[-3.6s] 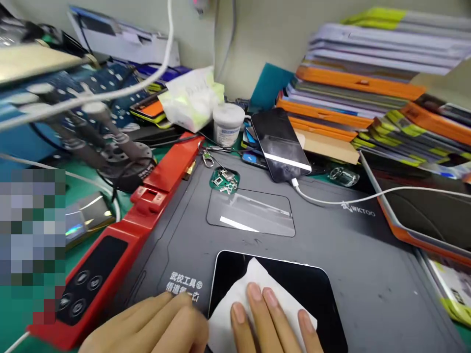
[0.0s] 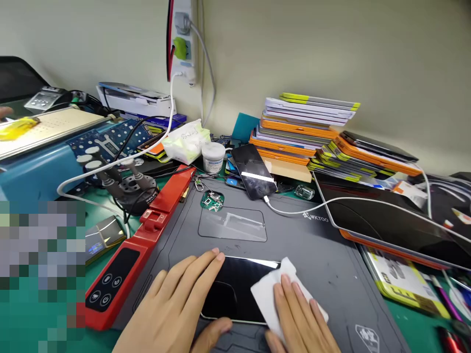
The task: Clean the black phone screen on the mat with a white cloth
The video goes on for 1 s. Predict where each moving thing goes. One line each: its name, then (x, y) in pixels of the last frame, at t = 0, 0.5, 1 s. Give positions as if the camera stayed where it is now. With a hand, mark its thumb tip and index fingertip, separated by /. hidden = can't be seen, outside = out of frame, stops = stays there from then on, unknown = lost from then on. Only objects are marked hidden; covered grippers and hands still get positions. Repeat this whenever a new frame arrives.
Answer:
left hand: (227, 311)/(221, 258) (209, 262)/(227, 229) (224, 242)/(240, 217)

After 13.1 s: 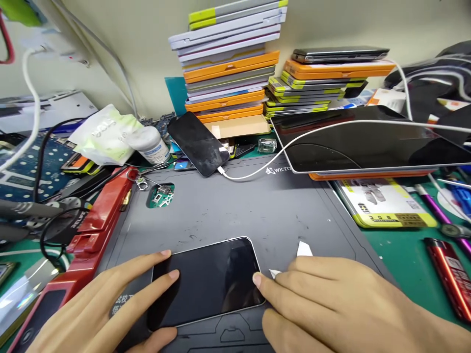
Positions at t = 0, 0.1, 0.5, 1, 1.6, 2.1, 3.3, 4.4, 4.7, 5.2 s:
white cleaning cloth: (298, 257) (298, 257) (298, 257) (298, 257) (298, 257) (298, 257) (298, 257) (312, 291) (250, 272) (236, 265)
clear glass screen protector: hidden hidden (205, 278) (194, 280) stops

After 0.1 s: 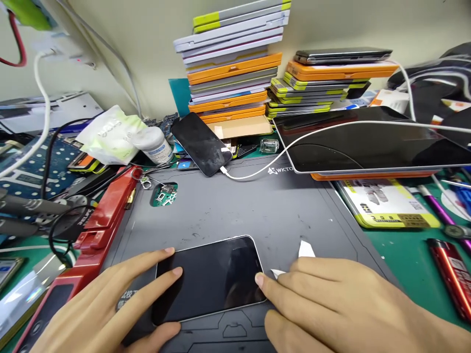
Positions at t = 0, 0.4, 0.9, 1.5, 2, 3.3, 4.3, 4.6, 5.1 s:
white cleaning cloth: (300, 257) (300, 257) (300, 257) (300, 257) (300, 257) (300, 257) (314, 290) (252, 271) (238, 264)
clear glass screen protector: hidden (208, 275) (197, 276) stops

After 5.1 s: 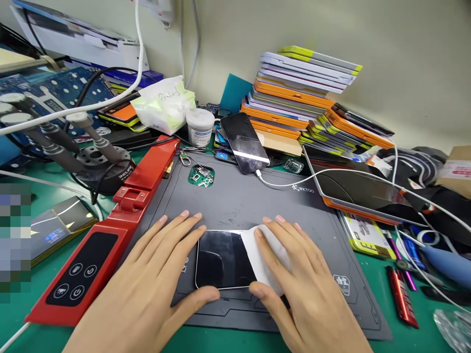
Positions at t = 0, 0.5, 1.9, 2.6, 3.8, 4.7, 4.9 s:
white cleaning cloth: (262, 257) (225, 261) (279, 237) stops
left hand: (216, 289)/(205, 228) (213, 287)/(201, 219) (212, 246)/(193, 234) (210, 241)/(201, 233) (214, 241)/(195, 230) (218, 242)/(197, 225) (217, 243)/(196, 224)
right hand: (253, 286)/(254, 239) (218, 312)/(220, 246) (290, 242)/(277, 230) (291, 242)/(280, 229) (291, 242)/(278, 231) stops

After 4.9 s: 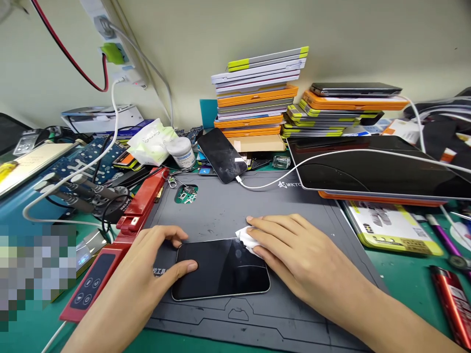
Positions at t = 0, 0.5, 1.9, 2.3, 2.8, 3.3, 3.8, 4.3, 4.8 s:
white cleaning cloth: (247, 238) (247, 238) (241, 243) (239, 239) (241, 237) (242, 236) (255, 224) (254, 230) (254, 230)
left hand: (192, 253)/(179, 237) (187, 255)/(178, 244) (187, 264)/(182, 251) (184, 287)/(183, 237) (181, 285)/(187, 242) (179, 286)/(184, 243) (177, 288)/(181, 243) stops
right hand: (260, 246)/(249, 236) (258, 243)/(247, 232) (256, 261)/(239, 250) (257, 255)/(238, 247) (259, 250)/(242, 241) (259, 252)/(241, 240) (271, 231)/(261, 228) (268, 236)/(256, 228) (268, 236)/(255, 229)

